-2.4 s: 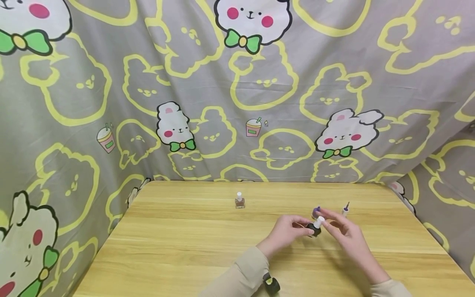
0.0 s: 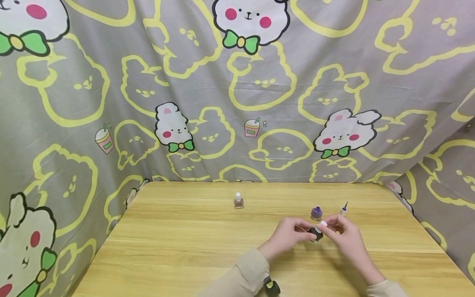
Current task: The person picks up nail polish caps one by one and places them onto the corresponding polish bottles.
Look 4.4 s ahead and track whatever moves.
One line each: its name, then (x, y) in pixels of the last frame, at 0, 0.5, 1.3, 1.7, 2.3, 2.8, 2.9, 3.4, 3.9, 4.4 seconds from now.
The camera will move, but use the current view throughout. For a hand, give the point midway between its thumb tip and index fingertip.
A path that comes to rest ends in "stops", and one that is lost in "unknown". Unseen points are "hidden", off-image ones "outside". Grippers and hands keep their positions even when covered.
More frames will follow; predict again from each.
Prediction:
black nail polish bottle: (315, 234) (314, 233) (316, 235) (314, 232) (314, 232) (310, 228) (307, 224) (287, 208) (275, 204) (269, 205)
white cap of black polish: (322, 225) (319, 224) (322, 226) (320, 223) (320, 224) (315, 221) (313, 217) (291, 201) (277, 196) (271, 197)
left hand: (318, 235) (316, 232) (318, 237) (317, 232) (317, 233) (312, 229) (309, 225) (289, 209) (275, 204) (270, 205)
right hand: (323, 226) (322, 219) (323, 227) (322, 220) (321, 224) (322, 222) (324, 220) (342, 213) (355, 210) (357, 215)

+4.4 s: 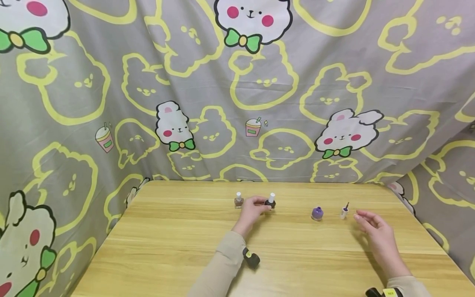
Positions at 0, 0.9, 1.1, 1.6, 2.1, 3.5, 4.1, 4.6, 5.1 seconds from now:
left hand: (271, 205) (270, 206) (270, 206) (268, 204) (268, 202) (296, 222) (309, 219) (317, 214) (321, 216)
right hand: (358, 215) (354, 218) (354, 219) (352, 216) (349, 215) (345, 217) (345, 217) (347, 216) (352, 215)

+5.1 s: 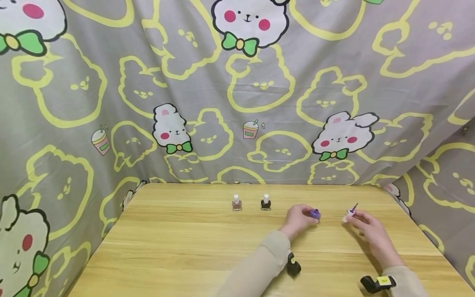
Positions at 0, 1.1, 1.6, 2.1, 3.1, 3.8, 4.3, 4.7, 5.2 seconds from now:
white cap with purple brush: (350, 214) (347, 212) (341, 211) (337, 212) (338, 215) (337, 216) (334, 219) stops
left hand: (319, 218) (317, 222) (313, 221) (313, 215) (315, 219) (317, 220) (322, 224) (325, 226) (325, 227)
right hand: (349, 217) (348, 215) (342, 214) (338, 214) (338, 217) (337, 219) (333, 222) (331, 223) (331, 225)

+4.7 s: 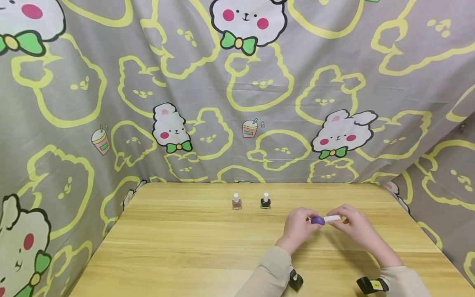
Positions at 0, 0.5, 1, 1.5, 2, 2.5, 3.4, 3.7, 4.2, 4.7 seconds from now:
white cap with purple brush: (332, 219) (333, 220) (328, 212) (329, 213) (330, 213) (327, 211) (330, 212) (331, 213) (326, 209) (326, 210)
right hand: (331, 221) (330, 223) (332, 207) (331, 211) (332, 214) (333, 205) (333, 212) (334, 213) (331, 205) (330, 208)

